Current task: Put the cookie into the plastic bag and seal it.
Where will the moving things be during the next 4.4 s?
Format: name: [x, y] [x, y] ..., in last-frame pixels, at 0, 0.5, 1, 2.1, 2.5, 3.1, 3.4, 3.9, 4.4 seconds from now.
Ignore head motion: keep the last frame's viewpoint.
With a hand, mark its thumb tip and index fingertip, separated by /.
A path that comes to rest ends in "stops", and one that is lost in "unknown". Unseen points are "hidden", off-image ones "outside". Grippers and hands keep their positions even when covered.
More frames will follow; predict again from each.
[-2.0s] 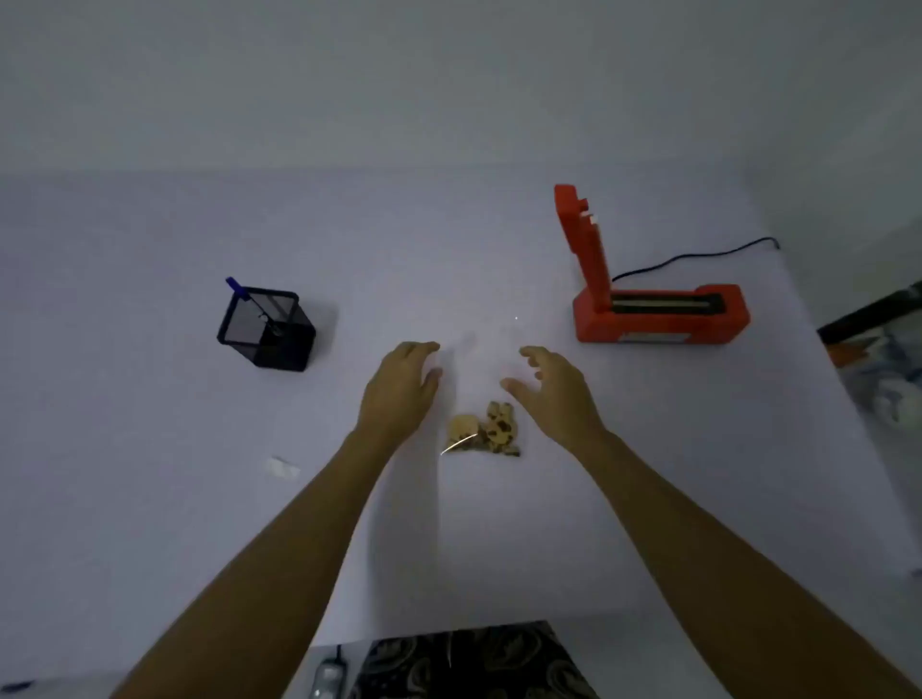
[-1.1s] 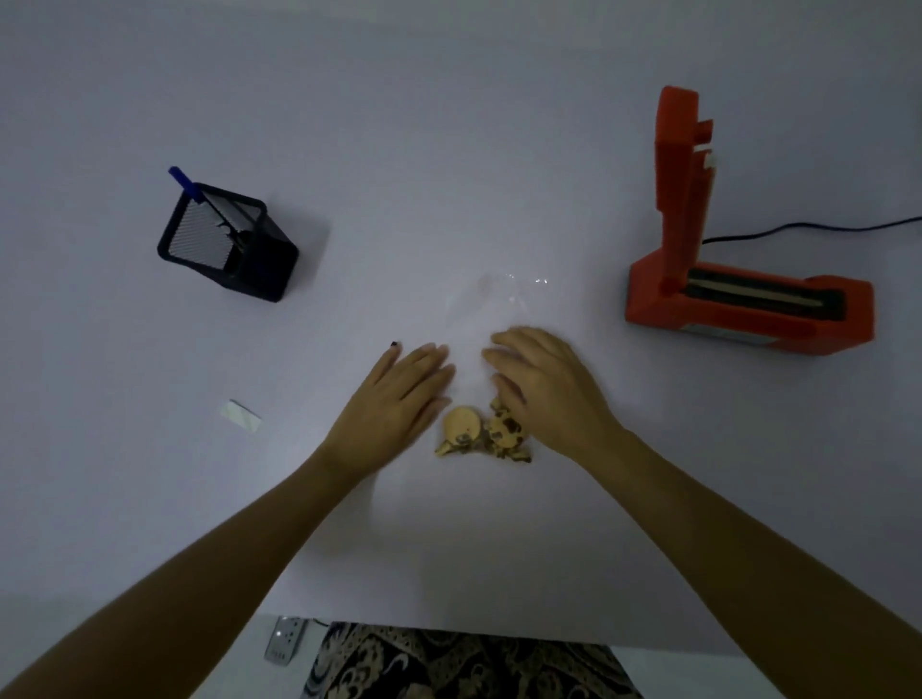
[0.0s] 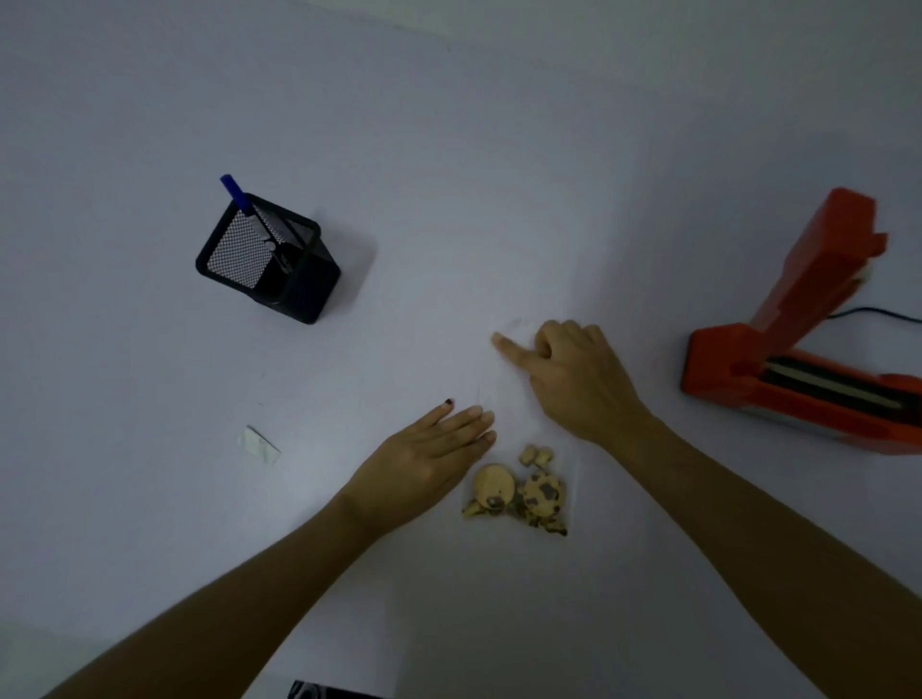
left hand: [466, 456]/[489, 432] [469, 457]/[489, 429] [466, 456]/[489, 430] [499, 469]/[516, 434] [500, 478]/[508, 439] stops
right hand: [548, 353]/[503, 330] [542, 364]/[504, 319] [553, 336]/[521, 300] [548, 401]/[547, 352] [528, 382]/[521, 352] [542, 409]/[535, 379] [580, 345]/[583, 316] [560, 401]/[551, 372] [566, 369]/[564, 339]

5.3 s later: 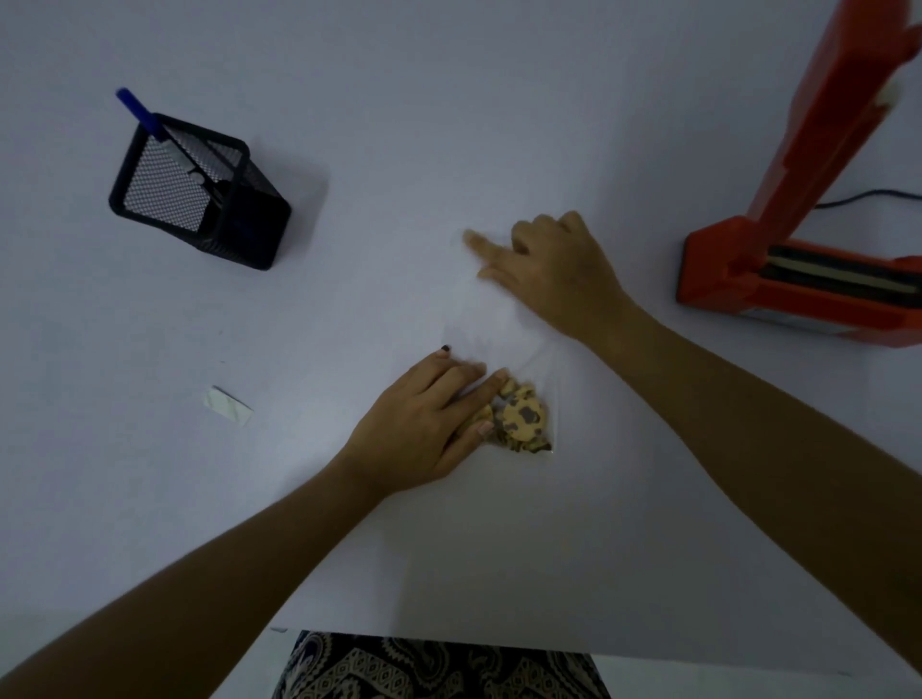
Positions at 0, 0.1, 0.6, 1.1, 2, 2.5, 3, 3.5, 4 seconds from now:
clear plastic bag of cookies: [504, 350] [503, 349] [504, 348] [505, 345] [517, 357] [611, 396] [799, 459] [817, 419] [833, 394]
left hand: [489, 410]/[494, 366] [490, 411]/[495, 367] [488, 407]/[493, 364] [488, 408]/[493, 365] [475, 392]/[465, 334] [596, 379]/[612, 398] [781, 398]/[795, 434] [783, 390]/[811, 397] [800, 315]/[807, 326]
right hand: [488, 260]/[481, 225] [513, 235]/[511, 202] [531, 309]/[511, 270] [550, 299]/[544, 256] [537, 390]/[541, 383] [661, 443]/[654, 422] [871, 466]/[829, 447] [859, 390]/[837, 388] [909, 342]/[862, 354]

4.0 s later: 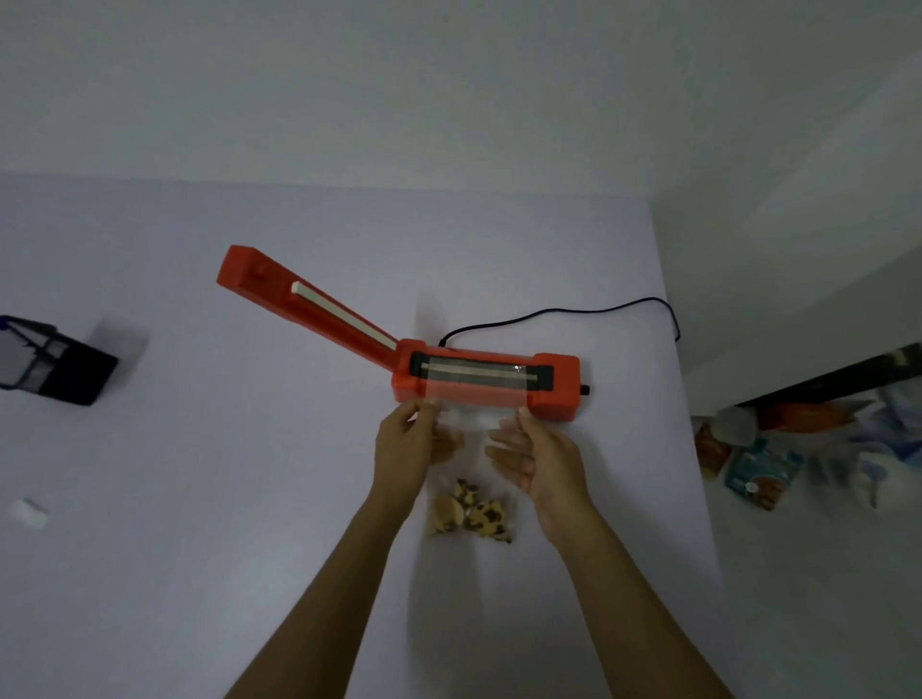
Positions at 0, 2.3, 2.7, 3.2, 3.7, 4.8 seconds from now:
orange heat sealer with hinged arm: [307, 307] [426, 295] [492, 332] [496, 360] [495, 365] [491, 366]
left hand: [431, 401]/[449, 409] [440, 405]/[448, 423] [440, 385]/[450, 415] [440, 380]/[449, 411] [438, 388]/[445, 415] [457, 405]/[458, 417]
right hand: [519, 414]/[501, 426] [431, 300]/[419, 246] [565, 324]/[575, 284] [575, 368]/[580, 334] [576, 376]/[579, 345] [566, 370]/[574, 351]

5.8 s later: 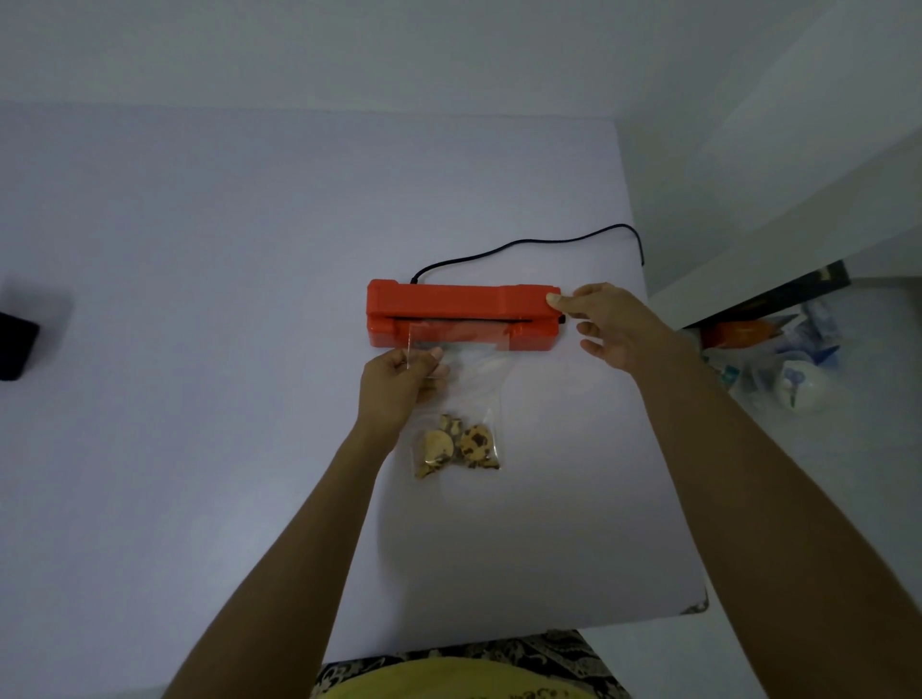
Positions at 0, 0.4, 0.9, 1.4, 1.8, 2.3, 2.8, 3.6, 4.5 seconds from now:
orange heat sealer with hinged arm: [464, 303] [463, 302] [463, 303] [467, 300] [451, 265] [370, 244] stops
left hand: [437, 350]/[439, 363] [439, 349]/[441, 362] [438, 351]/[437, 366] [438, 350]/[440, 367] [438, 353]/[440, 370] [435, 357]/[436, 374] [413, 363]/[422, 369] [413, 327]/[396, 276] [407, 331]/[364, 280]
right hand: [545, 298]/[566, 299] [546, 297]/[569, 299] [545, 297]/[568, 300] [543, 297]/[540, 277] [503, 264]/[499, 195] [352, 153]/[363, 92] [497, 382]/[502, 369] [476, 350]/[468, 349] [484, 371]/[475, 369]

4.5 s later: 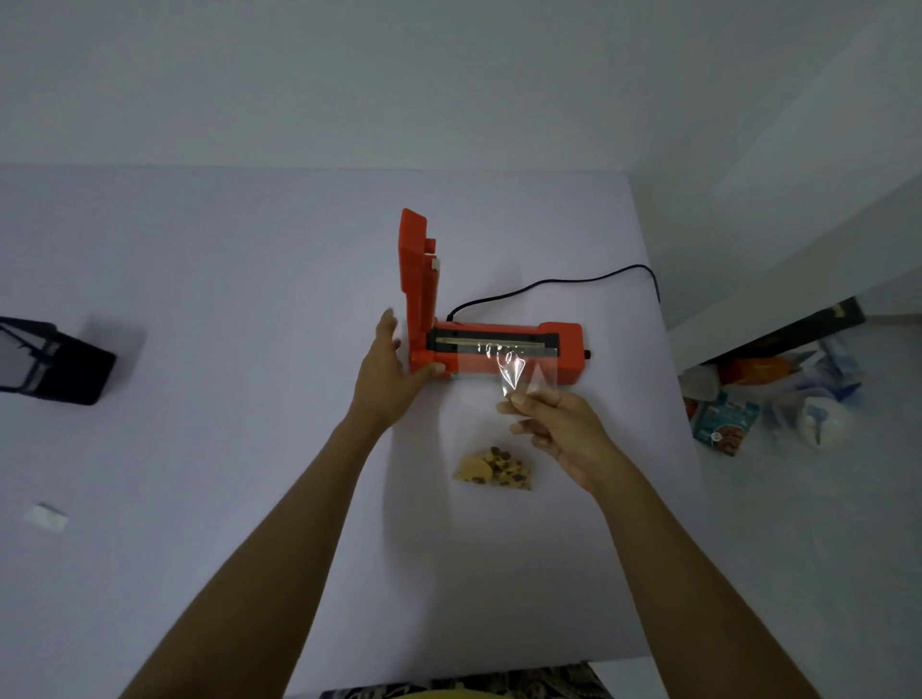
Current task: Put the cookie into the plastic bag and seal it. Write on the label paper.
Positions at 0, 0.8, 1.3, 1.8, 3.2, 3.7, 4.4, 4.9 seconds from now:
clear plastic bag of cookies: [500, 422] [359, 455] [257, 453] [257, 465] [205, 496] stops
blue marker pen: [17, 340] [17, 340] [17, 340] [17, 340] [19, 333] [13, 313] outside outside
left hand: [443, 361]/[403, 315] [352, 480]/[357, 490] [251, 472]/[245, 485] [264, 473]/[231, 467] outside outside outside outside
right hand: [515, 398]/[506, 396] [382, 409]/[376, 402] [281, 407]/[292, 405] [281, 409]/[310, 406] outside/[9, 338] outside outside outside

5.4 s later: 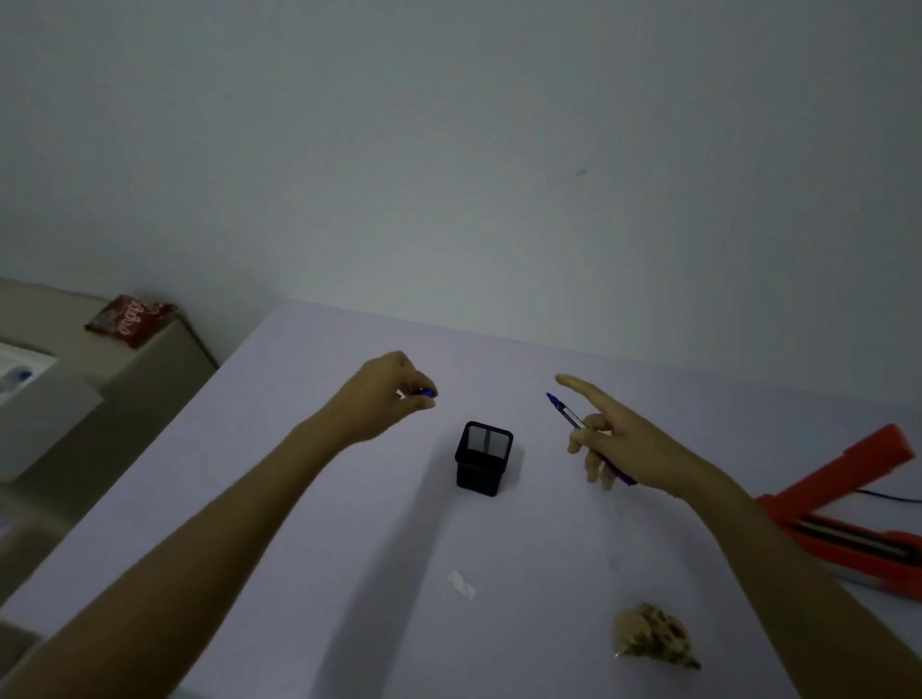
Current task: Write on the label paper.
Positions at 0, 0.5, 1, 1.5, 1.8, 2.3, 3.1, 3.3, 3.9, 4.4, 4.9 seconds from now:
blue marker pen: [589, 438] [565, 462] [568, 493] [563, 498] [561, 500] [540, 528] [533, 517] [523, 523] [524, 530] [510, 523] [519, 524]
small blue marker cap: [426, 392] [416, 492] [425, 497] stops
small white label paper: [461, 585] [461, 585] [461, 585] [465, 582] [466, 585] [502, 532] [502, 536] [503, 532] [510, 528] hidden hidden
left hand: [431, 400]/[434, 395] [418, 496]/[416, 491] [436, 519]/[440, 506] [457, 583]/[459, 570] [463, 579]/[460, 571] [494, 534]/[495, 531] [501, 529]/[502, 525] [498, 528]/[501, 531] [499, 551]/[499, 533] [488, 551]/[490, 536] [485, 562]/[492, 530]
right hand: [576, 427]/[552, 389] [535, 440]/[537, 459] [548, 464]/[529, 473] [542, 470]/[523, 481] [542, 473]/[523, 481] [506, 527]/[520, 527] [506, 539]/[517, 526] [502, 533]/[517, 521] [517, 536]/[518, 526] [506, 530]/[505, 524] [507, 522]/[510, 520]

